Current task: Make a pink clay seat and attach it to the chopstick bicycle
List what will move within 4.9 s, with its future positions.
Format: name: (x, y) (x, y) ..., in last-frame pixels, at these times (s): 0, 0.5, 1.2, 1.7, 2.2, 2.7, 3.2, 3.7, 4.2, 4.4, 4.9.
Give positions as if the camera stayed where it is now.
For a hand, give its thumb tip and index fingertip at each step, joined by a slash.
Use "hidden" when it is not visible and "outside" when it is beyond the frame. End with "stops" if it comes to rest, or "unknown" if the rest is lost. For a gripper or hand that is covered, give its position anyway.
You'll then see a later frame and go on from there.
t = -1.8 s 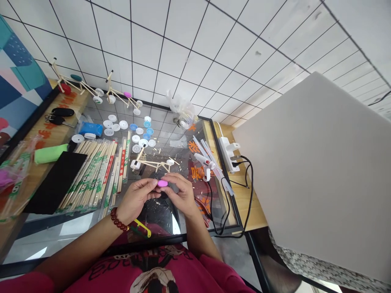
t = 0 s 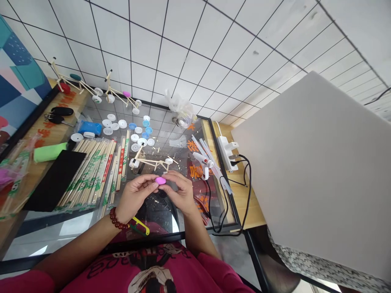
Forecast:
pink clay seat: (161, 181) (173, 155) (180, 158) (176, 167) (162, 188) (132, 202) (143, 185) stops
left hand: (159, 184)/(159, 178) (156, 175)/(161, 166) (152, 165)/(156, 159) (159, 181)/(162, 168) (141, 198)/(142, 189) (131, 207)/(132, 197) (142, 188)/(145, 183) (122, 189)/(130, 184) (145, 170)/(139, 148) (149, 168)/(149, 150) (148, 163)/(151, 159)
right hand: (160, 187)/(161, 178) (174, 159)/(172, 154) (180, 162)/(180, 157) (175, 172)/(176, 166) (162, 191)/(162, 187) (135, 205)/(131, 199) (178, 191)/(178, 186) (180, 179)/(178, 175) (167, 170)/(171, 163) (163, 169)/(166, 157) (164, 169)/(165, 164)

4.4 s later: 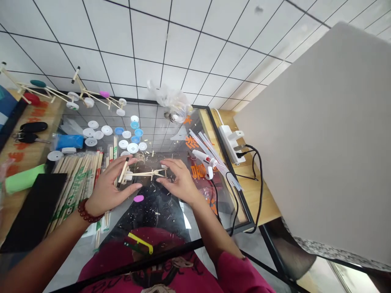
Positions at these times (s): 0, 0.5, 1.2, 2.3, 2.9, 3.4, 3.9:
left hand: (140, 181)/(137, 161) (139, 176)/(142, 170) (139, 175)/(142, 175) (139, 177)/(142, 176) (140, 177)/(143, 175) (138, 180)/(132, 157) (109, 203)/(106, 185)
right hand: (158, 179)/(160, 164) (159, 178)/(160, 172) (167, 169)/(160, 166) (164, 169)/(155, 168) (157, 175)/(154, 169) (166, 178)/(168, 158) (161, 194)/(159, 185)

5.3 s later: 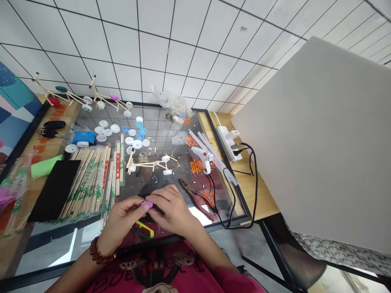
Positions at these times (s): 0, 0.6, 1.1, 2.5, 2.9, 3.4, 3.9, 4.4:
pink clay seat: (147, 204) (158, 192) (160, 195) (168, 181) (163, 185) (156, 196) (156, 197) (159, 194)
left hand: (150, 205)/(150, 209) (150, 187)/(156, 194) (154, 191)/(158, 196) (145, 191)/(150, 188) (148, 194)/(156, 189) (151, 197)/(156, 190) (150, 199)/(155, 194) (138, 194)/(139, 207)
right hand: (149, 209)/(146, 202) (159, 196)/(156, 190) (160, 198)/(156, 192) (164, 186)/(165, 178) (161, 189)/(162, 181) (154, 200)/(155, 191) (154, 202)/(155, 193) (156, 202)/(157, 191)

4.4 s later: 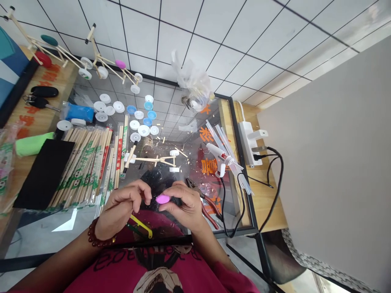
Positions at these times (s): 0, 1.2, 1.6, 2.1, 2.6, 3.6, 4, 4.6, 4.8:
pink clay seat: (162, 199) (160, 201) (160, 201) (160, 202) (161, 200) (156, 201) (154, 203) stops
left hand: (138, 200)/(138, 215) (152, 201)/(160, 198) (151, 200)/(162, 199) (153, 202)/(163, 198) (153, 200)/(158, 199) (156, 204)/(160, 197) (158, 205)/(161, 199) stops
right hand: (158, 210)/(162, 196) (156, 210)/(159, 198) (157, 206)/(160, 199) (156, 208)/(159, 199) (157, 210)/(160, 198) (160, 203)/(157, 199) stops

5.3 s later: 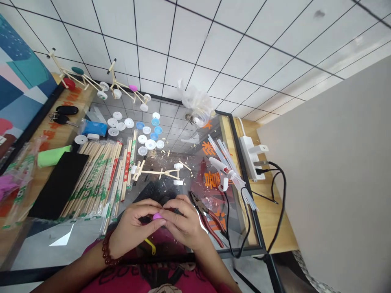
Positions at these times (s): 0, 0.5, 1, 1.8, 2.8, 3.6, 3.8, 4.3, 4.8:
pink clay seat: (158, 216) (163, 210) (162, 209) (161, 213) (153, 202) (155, 207) (155, 209) (151, 203) (153, 207)
left hand: (164, 218)/(166, 218) (154, 207)/(161, 198) (157, 212)/(163, 205) (161, 216)/(164, 209) (156, 209)/(153, 195) (156, 210)/(157, 201) (157, 212)/(156, 196) (155, 208)/(151, 198) (154, 210)/(154, 201)
right hand: (164, 218)/(159, 212) (163, 215)/(162, 205) (164, 217)/(164, 204) (165, 216)/(162, 209) (151, 231)/(160, 199) (152, 233)/(160, 201) (153, 234)/(157, 204) (146, 240)/(159, 200) (150, 237)/(158, 200)

